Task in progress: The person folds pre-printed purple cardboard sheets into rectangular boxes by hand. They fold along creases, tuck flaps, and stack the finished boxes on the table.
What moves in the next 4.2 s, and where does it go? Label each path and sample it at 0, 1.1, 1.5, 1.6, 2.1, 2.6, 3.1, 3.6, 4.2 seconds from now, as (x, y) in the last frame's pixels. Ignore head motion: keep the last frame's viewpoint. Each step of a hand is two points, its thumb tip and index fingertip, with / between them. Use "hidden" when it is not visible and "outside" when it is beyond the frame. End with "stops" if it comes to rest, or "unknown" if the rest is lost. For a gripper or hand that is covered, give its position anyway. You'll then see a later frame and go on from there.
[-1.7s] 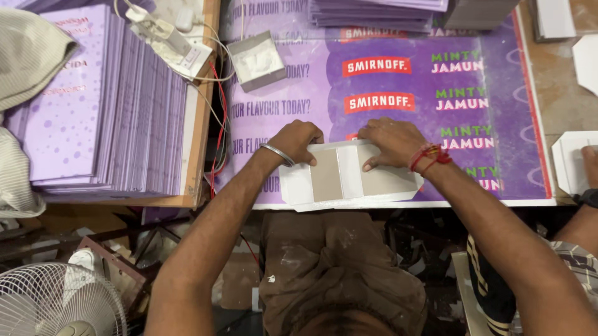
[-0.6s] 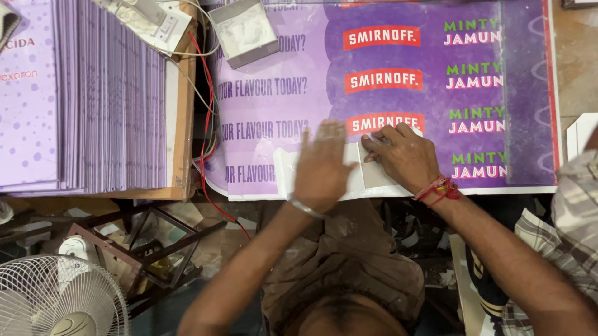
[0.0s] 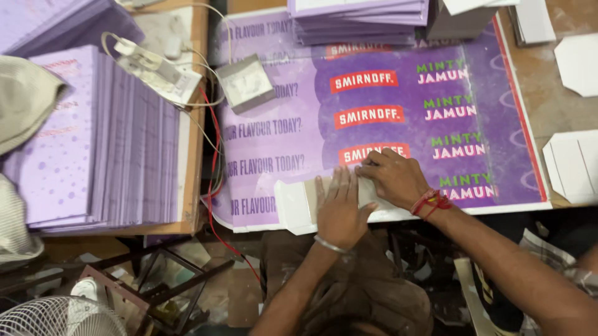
purple-edged cardboard box cover with grey and white panels: (350, 199) (334, 207) (324, 191) (323, 187) (339, 193) (342, 193) (342, 196) (346, 208) (338, 208)
left hand: (373, 203)/(350, 178) (304, 229)/(300, 214) (300, 202)/(304, 181) (298, 200)/(303, 180) (310, 191)/(306, 173) (320, 196)/(306, 178) (344, 205)/(299, 177) (349, 235)/(325, 195) (311, 179)/(290, 130)
right hand: (370, 178)/(361, 174) (387, 189)/(398, 162) (357, 185)/(348, 142) (352, 183)/(342, 118) (357, 190)/(345, 163) (364, 181)/(352, 173) (360, 182)/(352, 177) (368, 209)/(372, 203) (348, 160)/(349, 146)

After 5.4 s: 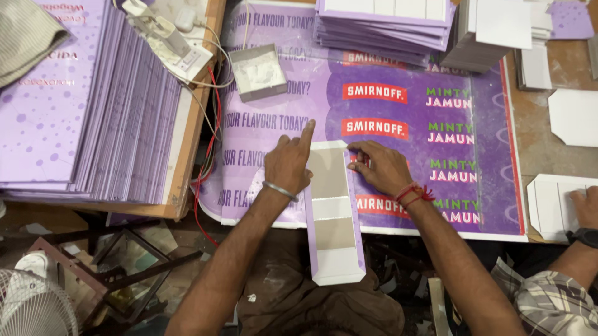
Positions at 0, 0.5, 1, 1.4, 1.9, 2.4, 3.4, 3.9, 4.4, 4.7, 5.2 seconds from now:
purple-edged cardboard box cover with grey and white panels: (333, 211) (340, 219) (342, 227) (349, 235) (347, 229) (344, 233) (343, 237) (320, 227) (298, 238) (309, 238) (307, 226)
left hand: (308, 175)/(311, 119) (316, 181)/(306, 132) (324, 177)/(301, 149) (321, 180)/(305, 155) (328, 183)/(306, 166) (321, 190)/(316, 166) (323, 239)/(300, 209) (281, 220)/(300, 199) (322, 231)/(332, 192) (310, 217)/(279, 171) (285, 200)/(258, 158)
right hand: (348, 167)/(351, 148) (352, 172)/(351, 154) (346, 189)/(354, 149) (339, 198)/(346, 151) (337, 190)/(355, 140) (340, 194)/(347, 164) (343, 192)/(355, 173) (366, 220)/(369, 196) (318, 322)/(326, 320) (344, 240)/(342, 244) (315, 185)/(317, 158)

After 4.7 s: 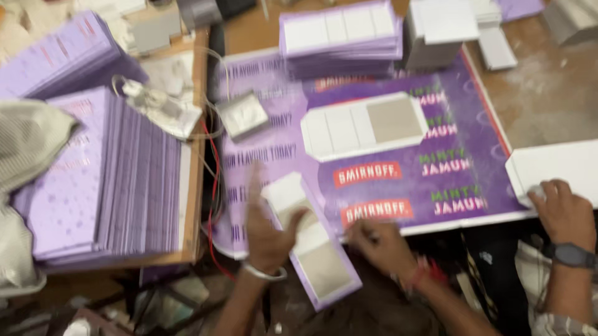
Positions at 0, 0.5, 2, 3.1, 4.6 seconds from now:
purple-edged cardboard box cover with grey and white panels: (309, 240) (312, 231) (304, 222) (318, 232) (324, 227)
left hand: (308, 221)/(271, 185) (286, 211)/(254, 178) (280, 197)/(244, 166) (292, 196)/(275, 181) (289, 194)/(275, 195)
right hand: (350, 238)/(349, 243) (313, 192)/(310, 168) (311, 187)/(312, 165) (324, 193)/(318, 165) (309, 179)/(307, 177)

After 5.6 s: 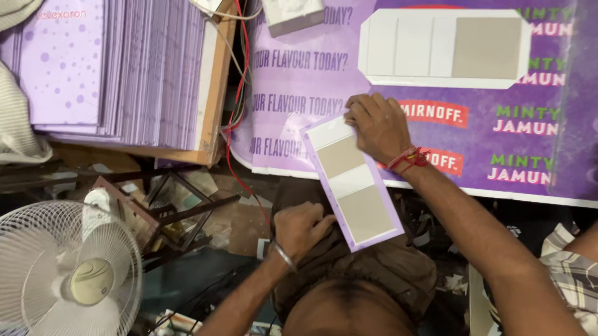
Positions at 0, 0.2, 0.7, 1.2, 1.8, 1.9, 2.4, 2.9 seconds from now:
purple-edged cardboard box cover with grey and white panels: (352, 180) (351, 180) (352, 183) (351, 182) (386, 189) (396, 172) (420, 41) outside
left hand: (331, 208)/(312, 214) (315, 176)/(305, 176) (338, 213)/(331, 219) (335, 205)/(317, 183) (355, 202)/(356, 175) (355, 184)/(361, 169) (340, 121)/(330, 114) (342, 111)/(329, 108)
right hand: (348, 116)/(351, 114) (348, 118)/(351, 113) (349, 120)/(353, 118) (389, 122)/(398, 95) (419, 178)/(401, 188) (436, 167)/(412, 167) outside outside

